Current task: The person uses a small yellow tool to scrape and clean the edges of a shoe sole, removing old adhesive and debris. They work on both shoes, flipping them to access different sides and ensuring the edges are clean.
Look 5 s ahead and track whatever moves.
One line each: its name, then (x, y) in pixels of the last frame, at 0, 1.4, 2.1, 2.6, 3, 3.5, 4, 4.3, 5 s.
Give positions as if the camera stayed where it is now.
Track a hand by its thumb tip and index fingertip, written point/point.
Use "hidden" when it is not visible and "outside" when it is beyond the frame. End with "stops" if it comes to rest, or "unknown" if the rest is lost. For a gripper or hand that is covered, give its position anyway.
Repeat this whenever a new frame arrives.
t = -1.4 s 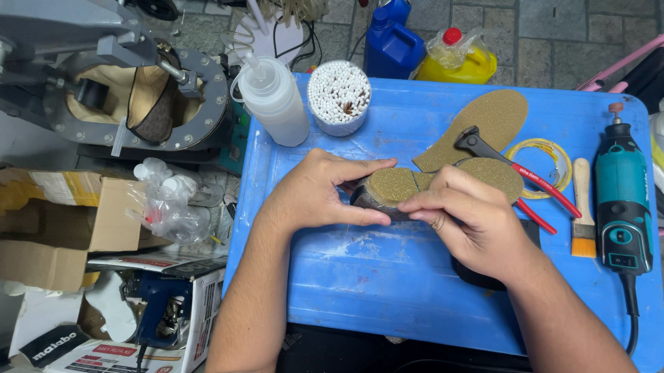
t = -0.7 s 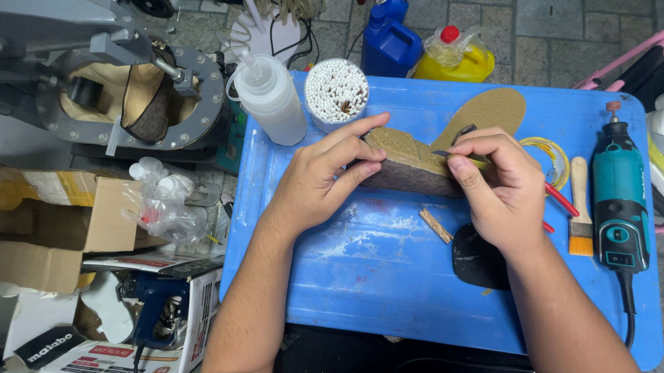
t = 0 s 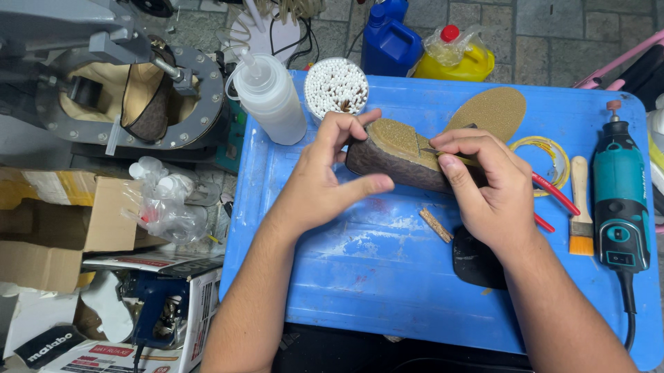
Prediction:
brown patterned flat shoe with tan sole: (427, 166) (367, 227) (371, 230) (378, 230) (377, 230) (377, 229) (376, 229) (377, 228) (391, 217)
small yellow blade tool: (448, 156) (467, 180) (451, 185) (450, 181) (439, 200) (441, 198) (440, 201) (440, 198) (431, 181)
left hand: (383, 174)/(359, 140) (405, 172)/(379, 153) (400, 172)/(393, 173) (400, 167)/(403, 170) (395, 162)/(402, 167) (394, 162)/(401, 167) (393, 162)/(401, 167) (392, 161)/(398, 168) (381, 151)/(397, 152)
right hand: (445, 157)/(446, 150) (461, 180)/(470, 166) (429, 192)/(432, 176) (430, 184)/(433, 172) (419, 195)/(427, 191) (420, 194)/(432, 194) (417, 197)/(431, 197) (418, 194)/(430, 194) (426, 191)/(430, 175)

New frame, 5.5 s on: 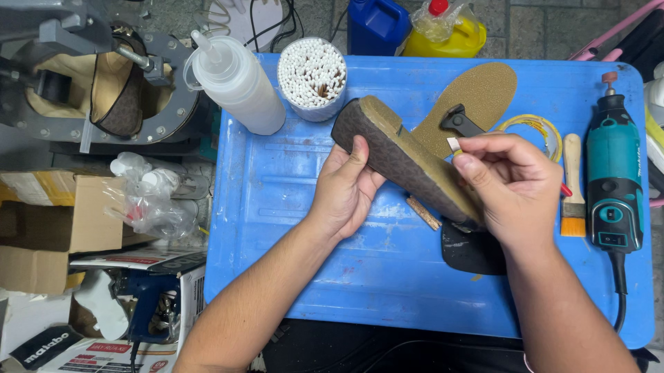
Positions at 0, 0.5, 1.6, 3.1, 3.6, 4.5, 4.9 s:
brown patterned flat shoe with tan sole: (408, 166) (416, 169) (419, 173) (424, 176) (425, 178) (418, 174) (417, 173)
small yellow blade tool: (460, 155) (431, 171) hidden (427, 169) (431, 171) hidden hidden
left hand: (357, 137)/(376, 123) (396, 164)/(384, 126) (402, 170)/(396, 137) (404, 173)/(399, 142) (406, 174)/(401, 142) (402, 169)/(397, 145) (402, 170)/(396, 145)
right hand: (460, 161)/(464, 146) (432, 174)/(434, 160) (429, 183)/(430, 167) (435, 183)/(433, 167) (440, 184)/(436, 169) (432, 176)/(437, 164) (429, 181)/(432, 165)

